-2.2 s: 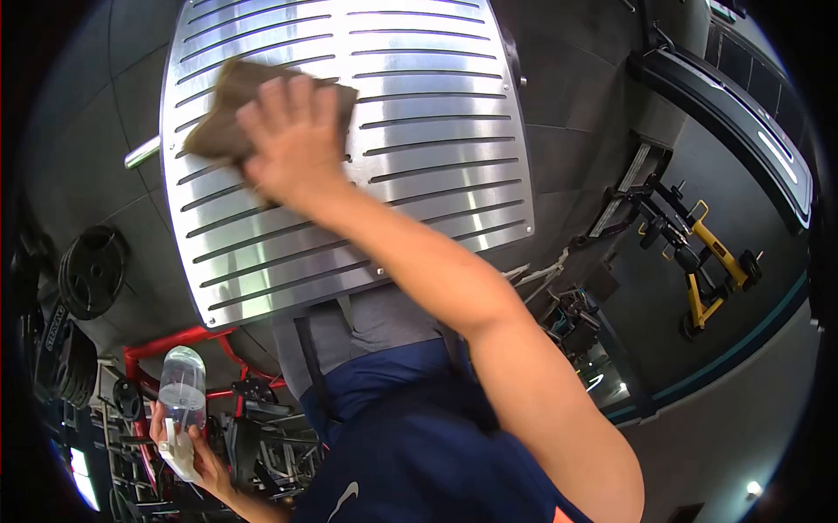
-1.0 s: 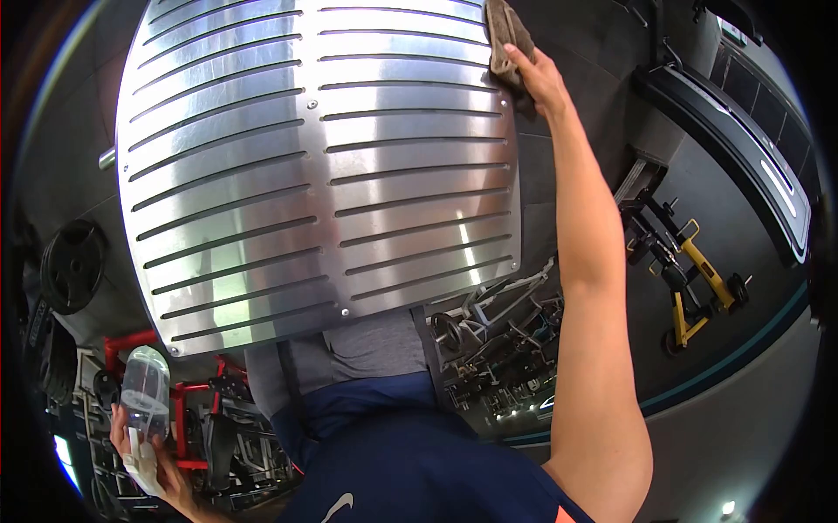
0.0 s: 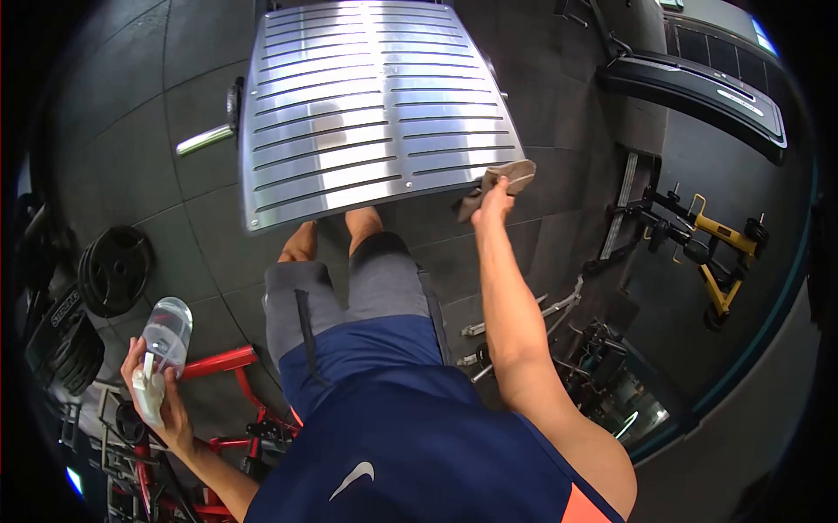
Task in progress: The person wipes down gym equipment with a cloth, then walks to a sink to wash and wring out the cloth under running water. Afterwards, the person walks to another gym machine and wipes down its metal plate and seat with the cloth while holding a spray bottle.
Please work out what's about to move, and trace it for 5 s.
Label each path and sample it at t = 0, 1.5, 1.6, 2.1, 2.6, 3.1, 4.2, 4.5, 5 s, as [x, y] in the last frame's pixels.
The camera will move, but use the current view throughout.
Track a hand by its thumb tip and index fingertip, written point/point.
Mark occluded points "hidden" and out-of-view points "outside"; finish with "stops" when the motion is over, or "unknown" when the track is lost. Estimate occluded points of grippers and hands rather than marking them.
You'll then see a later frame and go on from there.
brown cleaning cloth: [498, 184] outside outside [561, 104] [477, 302] [496, 304] [596, 345] [651, 295] [697, 198]
clear spray bottle: [162, 350] [142, 346] [131, 310] [106, 235] [249, 408] [315, 439] [593, 361] [645, 295] [692, 202]
left hand: [162, 368]/[141, 346] [150, 360]/[129, 345] [139, 327]/[122, 317] [114, 267]/[96, 247] [262, 409]/[254, 399] [325, 436]/[325, 432] [589, 372]/[593, 364] [642, 308]/[643, 297] [702, 198]/[697, 189]
right hand: [503, 175]/[501, 176] outside/[321, 0] outside [568, 107]/[563, 100] [479, 299]/[480, 294] [499, 308]/[512, 301] [597, 359]/[602, 344] [652, 305]/[656, 294] [696, 215]/[698, 197]

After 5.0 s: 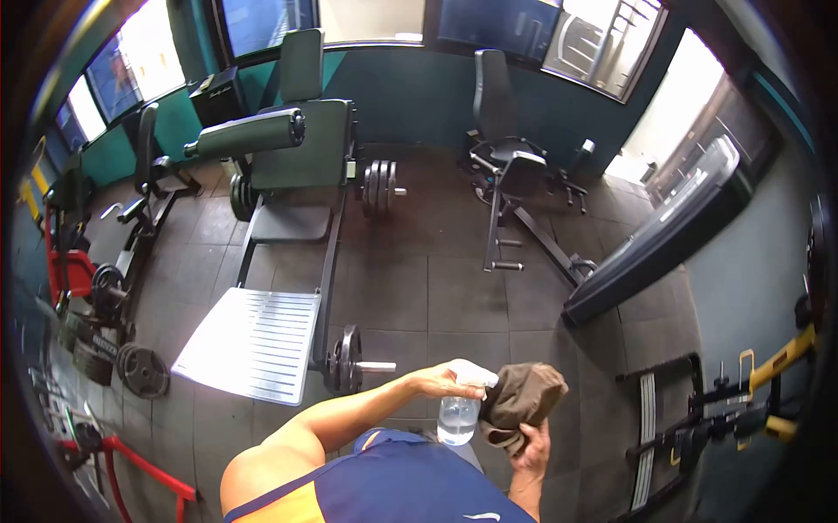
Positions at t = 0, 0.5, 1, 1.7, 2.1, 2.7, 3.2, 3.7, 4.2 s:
brown cleaning cloth: [521, 401] [477, 241] [491, 175] [468, 64] [431, 55] [351, 48] [302, 34] [280, 54] [280, 104]
clear spray bottle: [461, 408] [475, 263] [454, 161] [447, 79] [400, 74] [361, 56] [352, 61] [359, 58] [352, 59]
left hand: [480, 395]/[489, 388] [492, 265]/[474, 264] [482, 170]/[483, 168] [456, 78]/[454, 75] [404, 72]/[401, 70] [358, 55]/[358, 57] [345, 61]/[347, 64] [350, 55]/[354, 59] [341, 54]/[346, 60]
right hand: [523, 427]/[534, 400] [491, 292]/[490, 290] [479, 178]/[465, 182] [464, 60]/[461, 64] [427, 52]/[428, 56] [351, 51]/[346, 50] [305, 34]/[303, 35] [282, 53]/[276, 55] [281, 103]/[282, 103]

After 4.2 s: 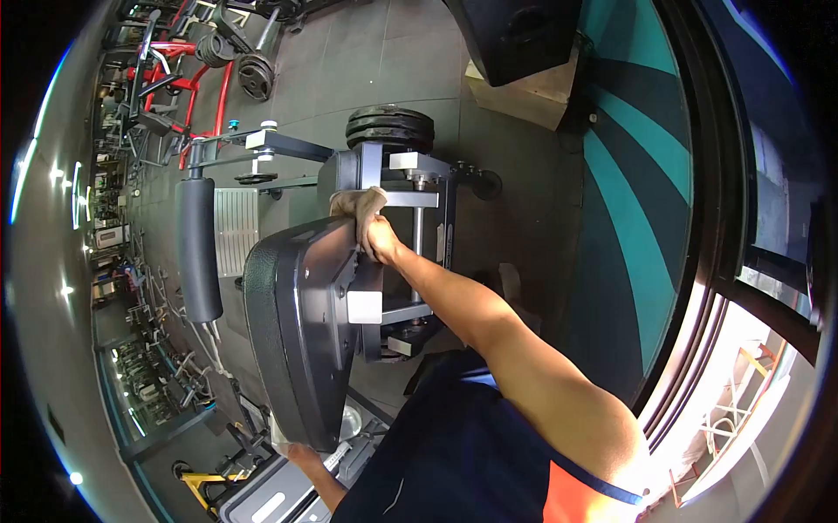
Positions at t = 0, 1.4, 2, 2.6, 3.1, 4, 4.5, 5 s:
brown cleaning cloth: [360, 209] [317, 417] [395, 298] [384, 303] [397, 365] [370, 330] [389, 301] [411, 332]
clear spray bottle: [327, 429] [339, 468] [335, 468] [345, 470] [342, 465] [347, 466] [347, 461] [352, 470]
left hand: [291, 419]/[289, 416] [327, 458]/[330, 458] [324, 458]/[324, 458] [334, 462]/[332, 460] [332, 455]/[331, 455] [336, 454]/[334, 454] [340, 450]/[339, 451] [342, 457]/[341, 459]
right hand: [362, 209]/[352, 219] [300, 414]/[345, 421] [368, 312]/[370, 299] [362, 313]/[367, 294] [392, 364]/[389, 353] [361, 363]/[358, 349] [373, 309]/[365, 292] [418, 330]/[421, 312]

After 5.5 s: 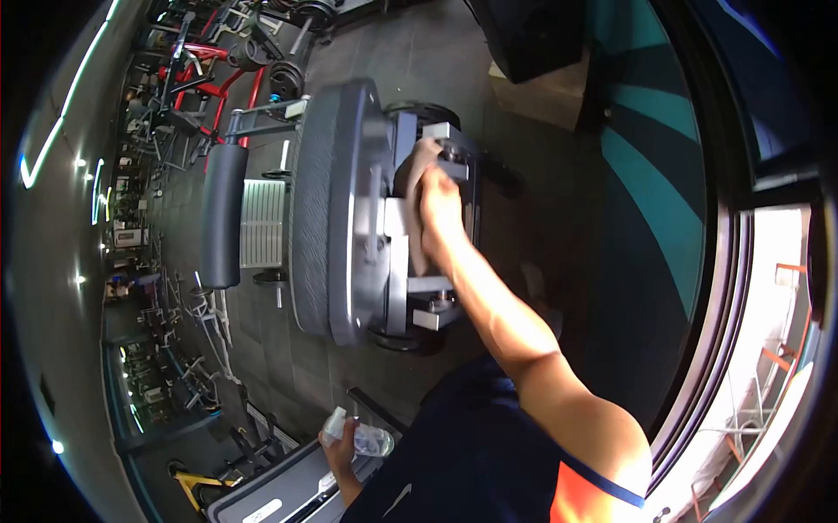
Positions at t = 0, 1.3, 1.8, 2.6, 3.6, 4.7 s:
brown cleaning cloth: [422, 190] hidden [435, 192] [435, 186] [447, 199] hidden
clear spray bottle: [361, 437] [383, 427] [393, 429] [407, 440] [417, 448] [410, 434]
left hand: [350, 419]/[348, 422] [373, 420]/[364, 398] [383, 406]/[378, 412] [398, 416]/[396, 419] [409, 428]/[405, 426] [402, 412]/[398, 412]
right hand: [425, 169]/[410, 179] [413, 191]/[409, 189] [451, 182]/[434, 183] [409, 190]/[392, 205] [427, 198]/[400, 210] [397, 205]/[393, 178]

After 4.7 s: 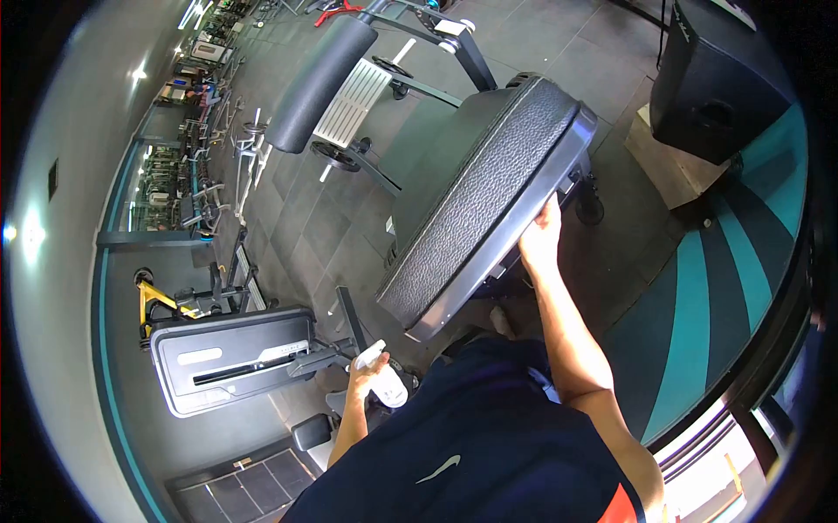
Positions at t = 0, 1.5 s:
clear spray bottle: [382, 377] [363, 380]
left hand: [388, 356]/[383, 351] [368, 361]/[368, 360]
right hand: [514, 204]/[525, 176] [509, 272]/[510, 242]

